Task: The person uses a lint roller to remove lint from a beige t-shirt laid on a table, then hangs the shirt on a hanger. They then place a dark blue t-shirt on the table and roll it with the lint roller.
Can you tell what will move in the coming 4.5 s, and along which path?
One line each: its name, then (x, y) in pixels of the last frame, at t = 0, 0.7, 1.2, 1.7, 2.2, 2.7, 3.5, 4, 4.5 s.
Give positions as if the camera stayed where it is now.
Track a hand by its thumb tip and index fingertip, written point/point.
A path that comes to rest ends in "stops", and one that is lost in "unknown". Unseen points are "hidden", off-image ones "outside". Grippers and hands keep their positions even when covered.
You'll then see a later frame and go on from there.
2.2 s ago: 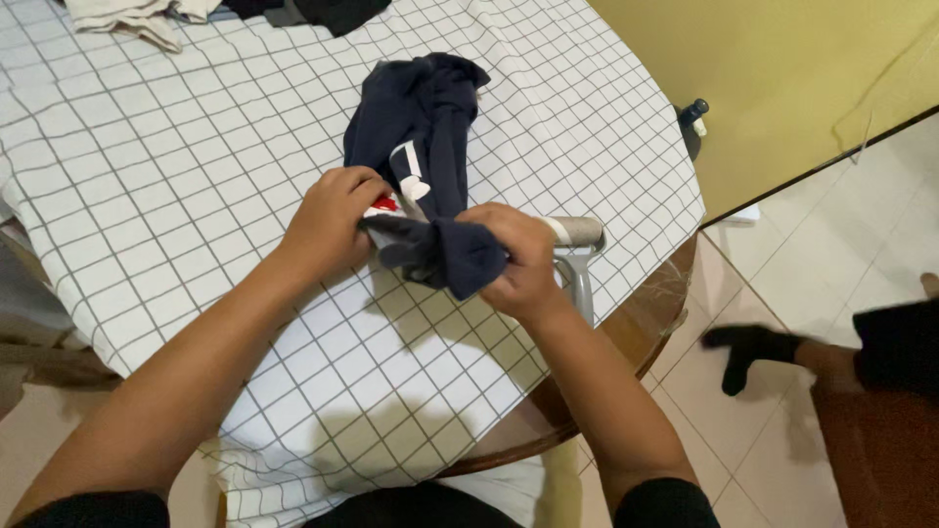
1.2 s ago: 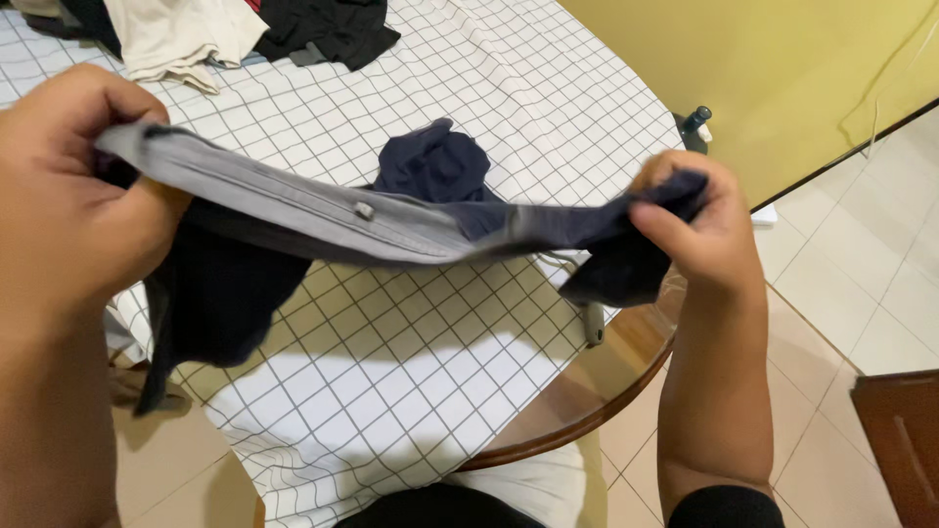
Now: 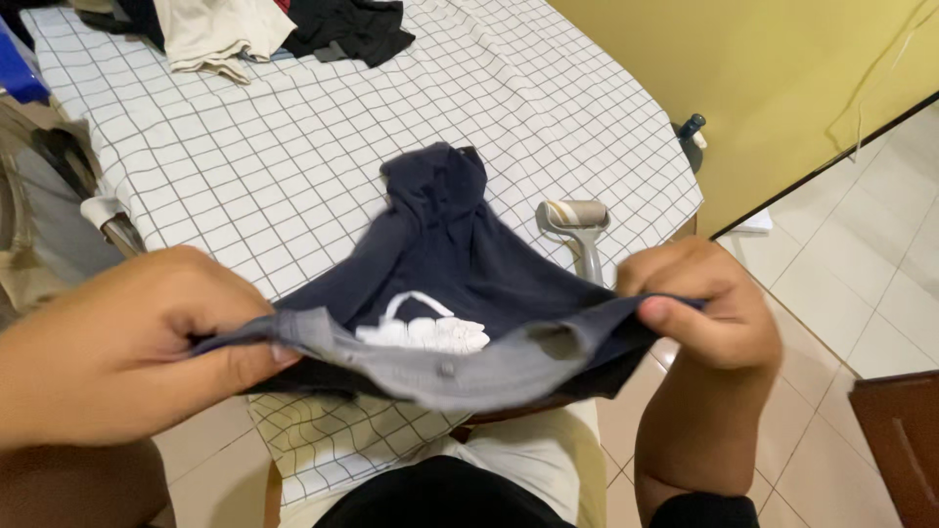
dark blue t-shirt: (437, 286) (397, 264) (400, 281) (411, 267) (445, 323) (431, 262) (423, 246) (419, 238) (421, 230)
left hand: (300, 337)/(255, 355) (352, 203)/(326, 177) (353, 236)/(332, 218) (318, 249)/(319, 238) (294, 326)/(295, 287) (366, 113)/(356, 64) (365, 162)/(328, 129) (340, 164)/(309, 125) (330, 172)/(300, 127)
right hand: (631, 296)/(663, 309) (477, 205)/(491, 182) (474, 236)/(483, 227) (524, 253)/(521, 240) (786, 164)/(798, 142) (474, 137)/(480, 113) (450, 165)/(472, 135) (488, 152)/(501, 132) (500, 167)/(513, 131)

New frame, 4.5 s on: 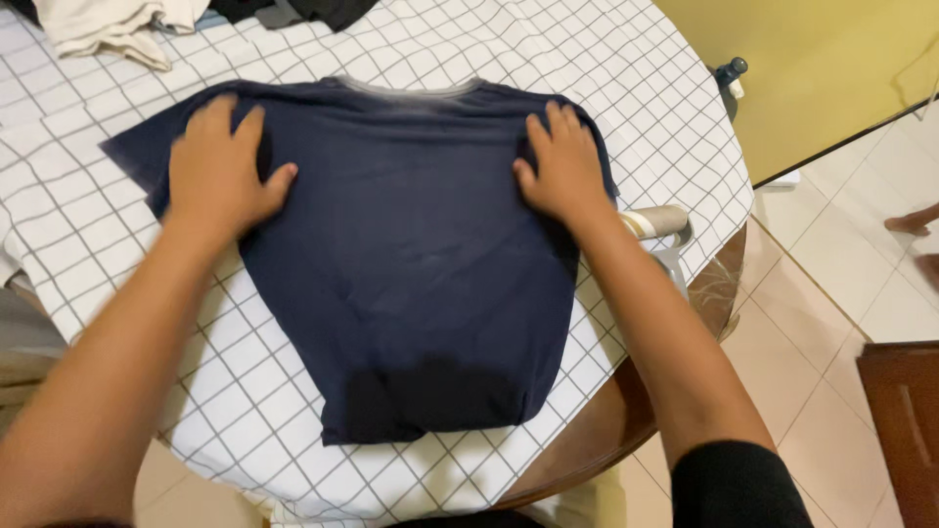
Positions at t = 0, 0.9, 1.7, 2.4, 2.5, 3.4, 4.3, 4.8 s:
dark blue t-shirt: (415, 249) (402, 240) (412, 243) (411, 270) (409, 269) (417, 287) (414, 267) (414, 267)
left hand: (297, 178)/(253, 114) (225, 290)/(237, 272) (330, 351)/(297, 269) (220, 487)/(176, 421) (220, 496)/(194, 430) (351, 146)/(322, 101) (360, 140)/(324, 89) (368, 144)/(340, 93)
right hand: (515, 167)/(535, 120) (535, 295)/(536, 263) (586, 322)/(600, 266) (595, 420)/(603, 357) (610, 409)/(617, 354) (485, 143)/(503, 107) (497, 137)/(520, 97) (647, 262)/(692, 261)

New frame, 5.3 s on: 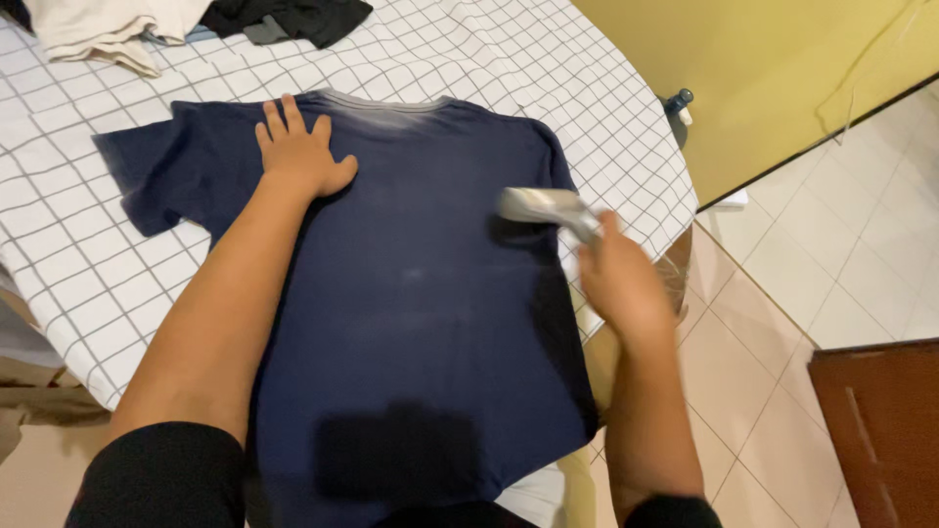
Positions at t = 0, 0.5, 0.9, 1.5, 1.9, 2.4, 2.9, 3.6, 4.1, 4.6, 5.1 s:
gray lint roller: (562, 216) (466, 151) (469, 117) (462, 124) (465, 179) (471, 159) (457, 121) (448, 132) (466, 144) (444, 125) (475, 165)
left hand: (350, 160)/(323, 112) (364, 159)/(339, 117) (363, 161)/(344, 118) (365, 163)/(345, 120) (364, 160)/(345, 116) (361, 159)/(342, 115) (360, 161)/(340, 118) (359, 162)/(339, 122) (358, 164)/(335, 118) (361, 164)/(365, 126) (411, 126)/(415, 107)
right hand: (582, 246)/(601, 219) (470, 174)/(472, 162) (485, 157)/(486, 126) (469, 165)/(473, 133) (495, 184)/(491, 169) (491, 176)/(495, 158) (466, 155)/(470, 142) (461, 159)/(460, 140) (486, 165)/(486, 145) (458, 159)/(456, 140) (503, 173)/(494, 156)

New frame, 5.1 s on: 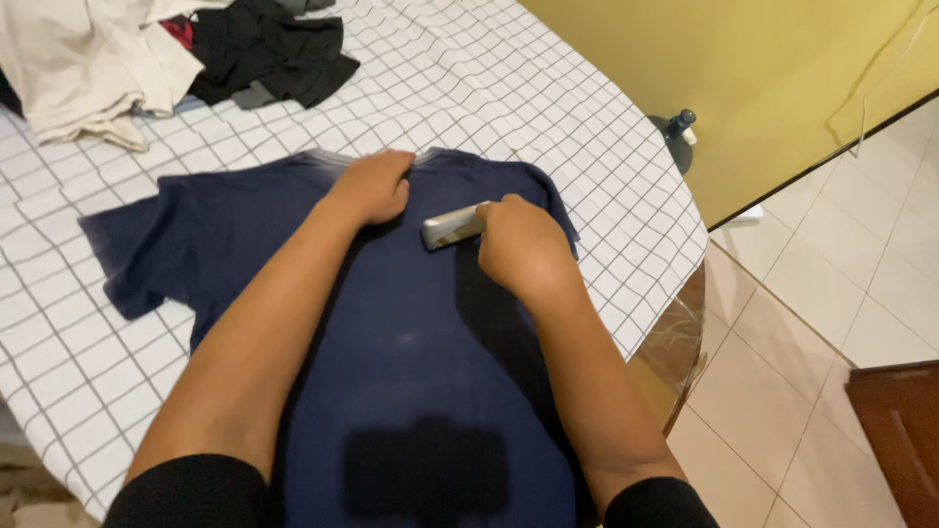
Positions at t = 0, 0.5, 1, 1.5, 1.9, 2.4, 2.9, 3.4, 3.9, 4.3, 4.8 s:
gray lint roller: (462, 224) (467, 222) (467, 215) (459, 188) (476, 218) (458, 188) (471, 198) (472, 185) (452, 220) (438, 197) (437, 215)
left hand: (400, 184)/(404, 165) (411, 183)/(415, 153) (423, 184)/(417, 152) (403, 177)/(408, 150) (398, 181)/(404, 151) (393, 176)/(406, 156) (391, 180)/(402, 172) (370, 199)/(358, 162) (361, 207)/(343, 163) stops
right hand: (491, 233)/(481, 215) (488, 234)/(488, 220) (485, 232)/(489, 222) (477, 220)/(475, 195) (505, 230)/(493, 208) (490, 217)/(476, 194) (495, 226)/(483, 202) (500, 218)/(486, 186) (487, 243)/(470, 217) (464, 220)/(461, 192) (462, 233)/(458, 218)

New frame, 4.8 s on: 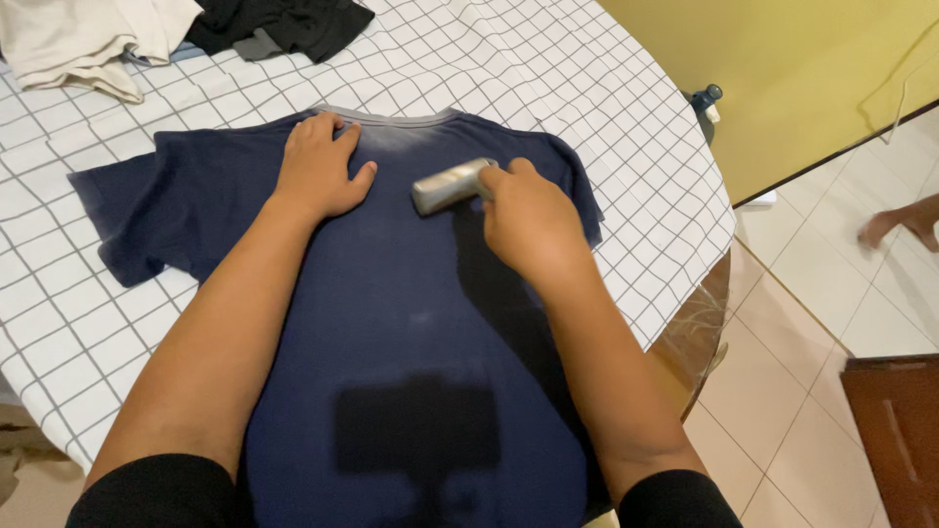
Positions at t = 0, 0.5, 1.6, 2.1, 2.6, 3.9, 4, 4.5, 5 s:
gray lint roller: (461, 185) (463, 180) (460, 180) (456, 169) (472, 191) (468, 192) (473, 217) (452, 166) (461, 185)
right hand: (486, 206)/(483, 189) (489, 193)/(490, 169) (485, 193)/(488, 174) (472, 209)/(472, 182) (495, 210)/(501, 181) (484, 205)/(502, 174) (490, 202)/(508, 174) (468, 229)/(483, 171) (481, 201)/(492, 169)

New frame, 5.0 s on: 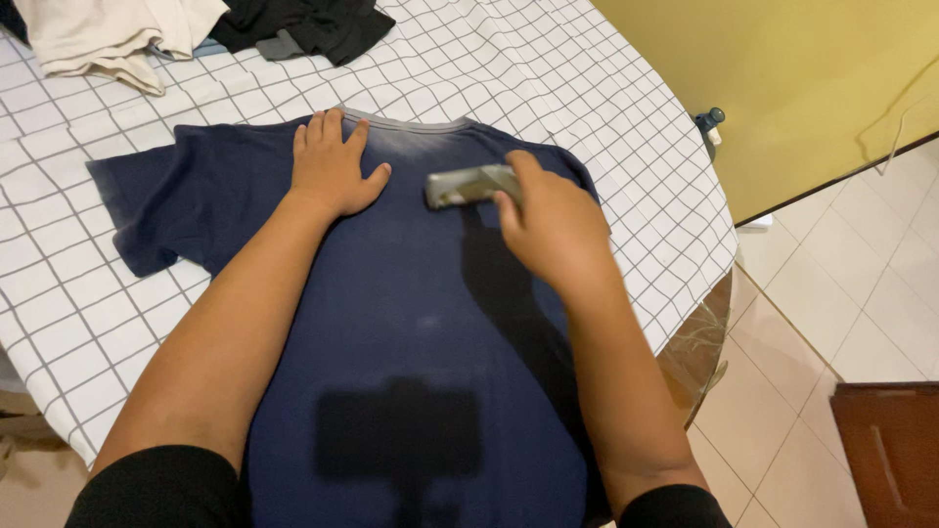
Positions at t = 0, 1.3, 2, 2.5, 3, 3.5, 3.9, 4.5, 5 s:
gray lint roller: (481, 185) (480, 201) (446, 156) (426, 213) (423, 149) (416, 173) (413, 209) (410, 135) (402, 246)
left hand: (386, 170)/(361, 119) (330, 191)/(306, 139) (340, 200)/(310, 137) stops
right hand: (500, 201)/(511, 170) (507, 207)/(509, 178) (446, 217)/(453, 164) (457, 218)/(455, 194) (426, 201)/(434, 156) (434, 190)/(441, 167) (438, 213)/(444, 205) (411, 182)/(422, 138) (428, 234)/(435, 231)

